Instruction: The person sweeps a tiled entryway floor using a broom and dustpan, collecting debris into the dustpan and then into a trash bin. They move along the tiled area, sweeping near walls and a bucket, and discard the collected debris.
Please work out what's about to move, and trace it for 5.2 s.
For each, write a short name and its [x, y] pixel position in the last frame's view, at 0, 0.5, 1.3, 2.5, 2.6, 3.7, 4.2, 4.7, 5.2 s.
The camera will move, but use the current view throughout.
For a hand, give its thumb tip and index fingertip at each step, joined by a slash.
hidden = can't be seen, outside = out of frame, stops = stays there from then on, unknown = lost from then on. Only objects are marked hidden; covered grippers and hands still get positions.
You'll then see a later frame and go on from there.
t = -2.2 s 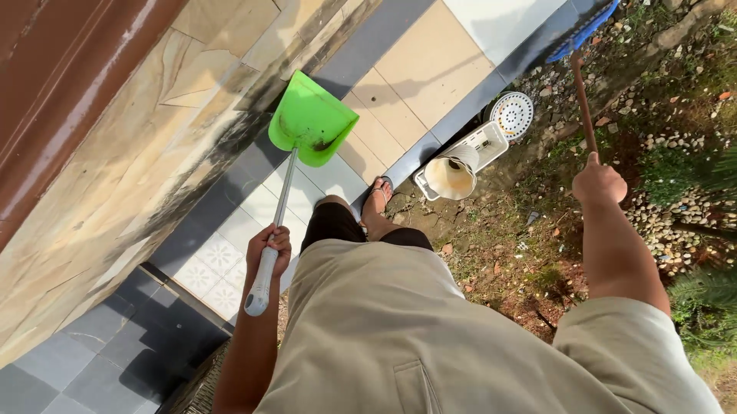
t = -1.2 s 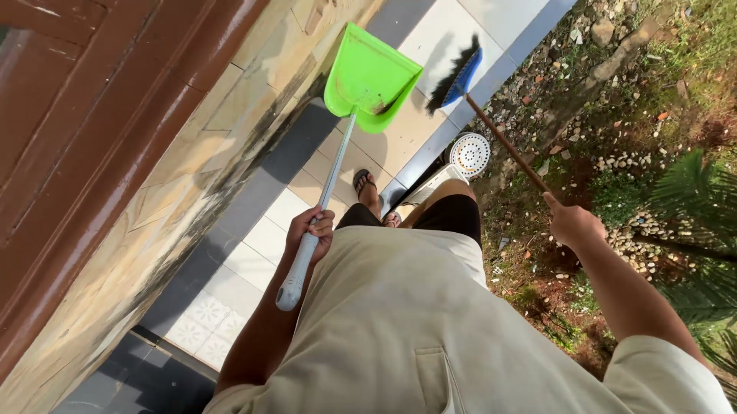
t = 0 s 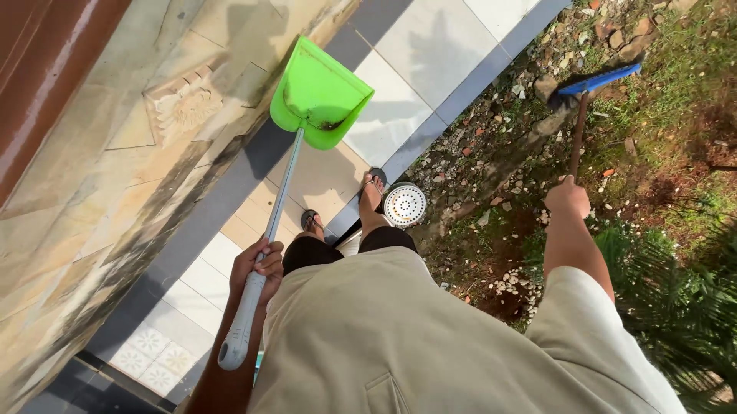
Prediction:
green long-handled dustpan: [311, 109] [392, 52] outside outside outside outside outside outside outside
blue broom with wooden handle: [582, 118] [380, 173] [454, 93] outside outside outside outside outside outside
left hand: [264, 243]/[266, 234] [308, 185]/[303, 188] [389, 92]/[386, 89] outside outside outside outside outside outside
right hand: [559, 193]/[567, 181] [466, 230]/[455, 216] [531, 191]/[519, 179] outside outside outside outside outside outside

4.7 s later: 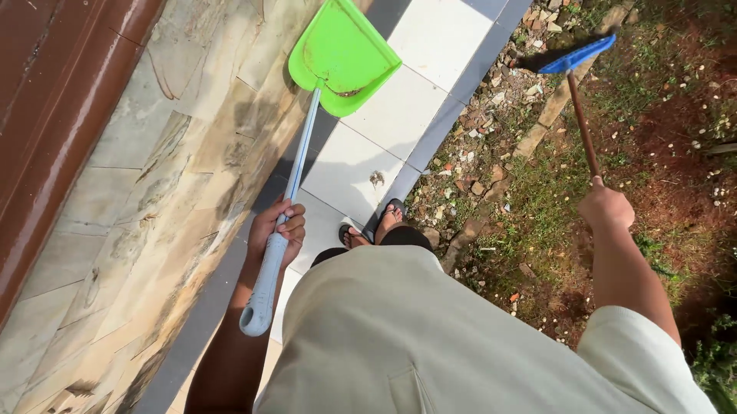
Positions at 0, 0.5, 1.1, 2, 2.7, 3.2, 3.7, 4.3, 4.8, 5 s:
green long-handled dustpan: [332, 69] [326, 87] outside outside outside outside outside outside outside outside
blue broom with wooden handle: [578, 109] [324, 245] [452, 66] [496, 58] outside outside outside outside outside outside
left hand: [286, 201]/[288, 191] [286, 201]/[286, 197] [312, 158]/[313, 144] outside outside outside outside outside outside outside
right hand: [593, 194]/[596, 183] [384, 236]/[385, 238] [513, 99]/[513, 101] [585, 85]/[569, 87] [581, 9]/[561, 13] outside outside outside outside outside

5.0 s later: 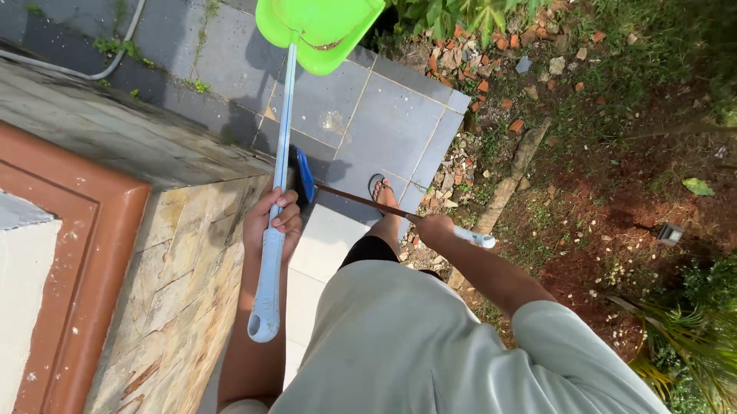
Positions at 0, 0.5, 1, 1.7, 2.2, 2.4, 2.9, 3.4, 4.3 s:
green long-handled dustpan: [306, 29] outside [259, 0] [217, 51] [239, 148] [249, 202] [292, 324] outside outside
blue broom with wooden handle: [357, 199] [574, 74] [437, 97] [387, 117] [498, 10] [447, 32] [340, 172] [246, 293] outside
left hand: [278, 184]/[273, 182] [273, 141]/[267, 138] [283, 158]/[275, 152] [333, 186]/[319, 178] [370, 247]/[354, 235] [383, 279]/[369, 266] [410, 349]/[399, 330] outside outside
right hand: [428, 219]/[419, 210] [593, 149]/[598, 144] [486, 154]/[481, 142] [461, 73]/[442, 77] outside [500, 28]/[502, 4] [356, 148]/[347, 139] [226, 294]/[221, 287] outside

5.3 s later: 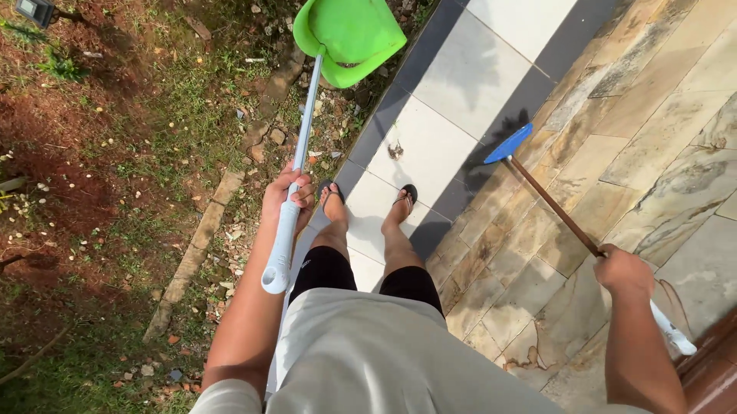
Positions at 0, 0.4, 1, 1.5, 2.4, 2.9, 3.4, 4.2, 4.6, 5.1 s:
green long-handled dustpan: [334, 41] [346, 38] [344, 50] [325, 119] [317, 120] [321, 120] [321, 126] [346, 57] [367, 40] [330, 32]
blue broom with wooden handle: [550, 202] [522, 149] [489, 132] [489, 132] [489, 132] [489, 132] [489, 132] [479, 133] [506, 117] [540, 154]
left hand: [295, 170]/[298, 159] [316, 166]/[316, 154] [327, 137]/[323, 129] [326, 135]/[322, 123] [322, 144]/[317, 133] [326, 139]/[320, 129] [326, 144]/[320, 133] [335, 126]/[330, 118] [343, 120]/[339, 112] [322, 167]/[315, 154]
right hand: [608, 262]/[603, 252] [594, 214]/[587, 204] [440, 153]/[443, 143] [392, 130]/[395, 127] [393, 122]/[393, 114] [405, 127]/[406, 125] [394, 124]/[398, 115] [479, 163]/[484, 161] [485, 196]/[491, 197] [549, 190]/[552, 195]

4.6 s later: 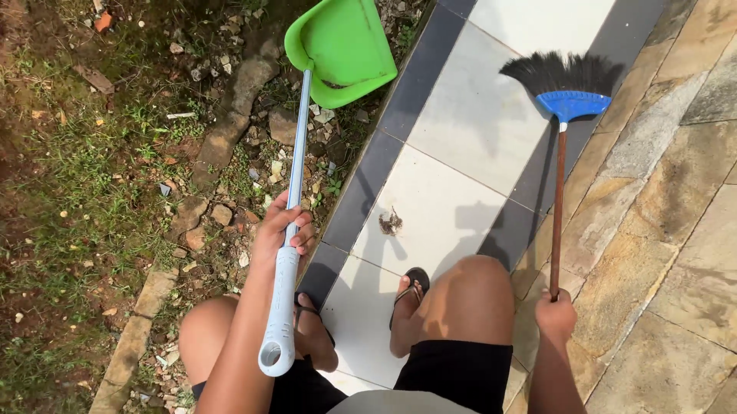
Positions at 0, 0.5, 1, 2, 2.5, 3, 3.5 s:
green long-handled dustpan: [325, 58] outside hidden hidden hidden hidden hidden
blue broom with wooden handle: [561, 167] outside [693, 117] outside outside outside outside
left hand: [294, 206]/[288, 190] outside/[141, 396] unknown
right hand: [546, 290]/[553, 289] outside [723, 187]/[683, 182] outside outside outside outside

